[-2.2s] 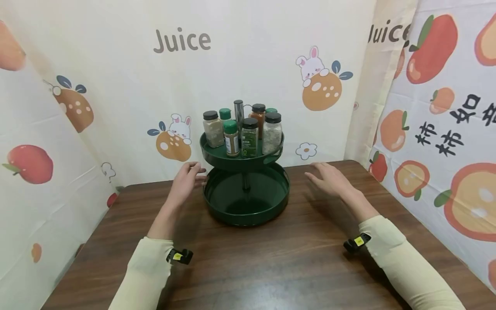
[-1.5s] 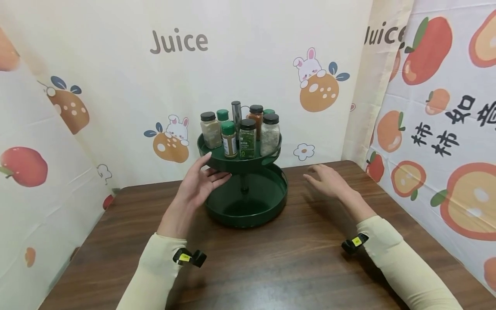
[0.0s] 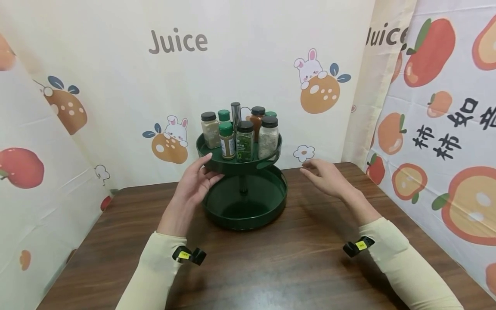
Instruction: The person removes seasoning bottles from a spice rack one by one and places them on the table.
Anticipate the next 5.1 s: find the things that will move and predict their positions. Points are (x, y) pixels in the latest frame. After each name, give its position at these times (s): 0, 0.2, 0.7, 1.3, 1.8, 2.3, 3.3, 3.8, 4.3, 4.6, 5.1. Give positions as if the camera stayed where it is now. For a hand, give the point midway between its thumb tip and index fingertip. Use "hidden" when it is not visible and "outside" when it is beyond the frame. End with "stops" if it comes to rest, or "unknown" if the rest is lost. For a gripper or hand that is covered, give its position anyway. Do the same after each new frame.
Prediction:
black-capped jar of white seasoning: (268, 138) (268, 138) (268, 138) (268, 138) (269, 138) (268, 138) (268, 138) (268, 129) (268, 126) (265, 141) (256, 170)
right hand: (303, 168) (300, 163) (290, 139) (273, 129) (267, 128) (263, 128) (261, 128) (262, 118) (263, 114) (259, 129) (250, 160)

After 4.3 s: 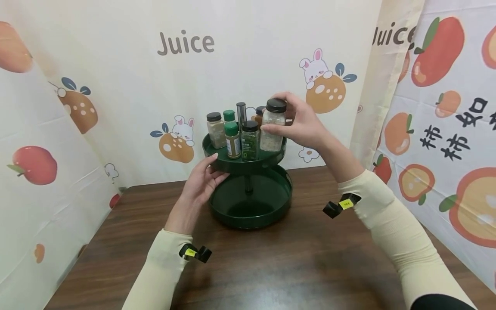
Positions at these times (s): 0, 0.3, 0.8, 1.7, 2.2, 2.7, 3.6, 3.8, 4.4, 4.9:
black-capped jar of white seasoning: (273, 126) (269, 140) (261, 169) (241, 203) (236, 213) (233, 221) (232, 228) (233, 230) stops
right hand: (268, 114) (264, 129) (255, 159) (232, 198) (226, 208) (224, 217) (222, 227) (223, 228) (222, 230) (222, 224)

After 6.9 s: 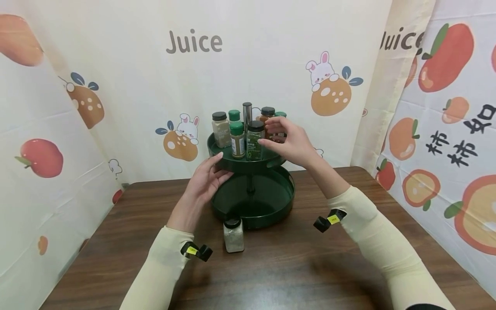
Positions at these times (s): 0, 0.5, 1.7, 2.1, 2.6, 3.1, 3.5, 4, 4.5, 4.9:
black-capped jar of green herbs: (255, 140) (255, 140) (254, 140) (254, 136) (251, 135) (247, 153) (248, 172) (249, 193) (251, 207) (252, 214)
right hand: (263, 132) (256, 130) (250, 134) (249, 132) (246, 130) (241, 147) (242, 169) (244, 190) (245, 205) (244, 212)

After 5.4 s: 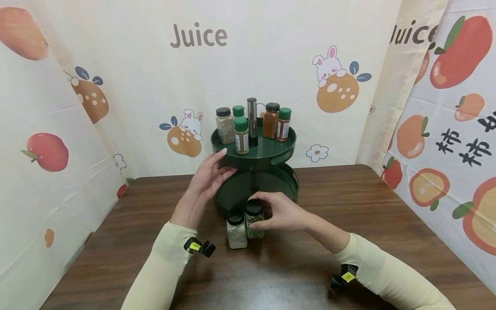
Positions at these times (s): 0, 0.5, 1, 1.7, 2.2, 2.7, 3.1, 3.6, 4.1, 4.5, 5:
right hand: (248, 217) (248, 224) (249, 227) (251, 223) (259, 206) (263, 195) (265, 173) (261, 144) (249, 135) (244, 132) (240, 131)

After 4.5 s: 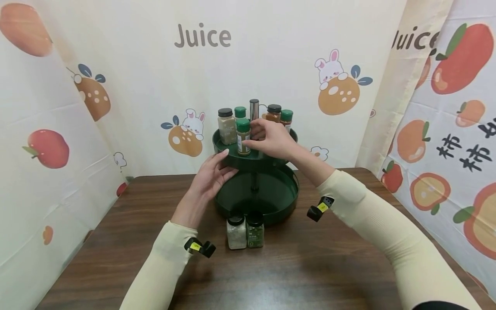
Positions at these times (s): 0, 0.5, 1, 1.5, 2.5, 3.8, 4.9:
small green-capped bottle of tan spice: (243, 137) (243, 137) (243, 137) (244, 135) (255, 132) (266, 178) (273, 207)
right hand: (246, 133) (242, 132) (240, 132) (241, 129) (251, 128) (264, 174) (270, 205)

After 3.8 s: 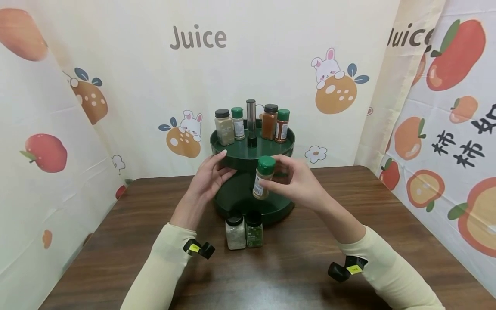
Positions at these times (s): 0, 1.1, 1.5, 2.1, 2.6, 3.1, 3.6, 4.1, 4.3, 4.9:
small green-capped bottle of tan spice: (263, 177) (271, 207) (269, 218) (270, 224) (270, 228) stops
left hand: (223, 149) (223, 149) (224, 150) (224, 150) (224, 150) (232, 152) (235, 153) (222, 149) (218, 149) (236, 153)
right hand: (261, 174) (268, 205) (265, 217) (267, 224) (267, 229) stops

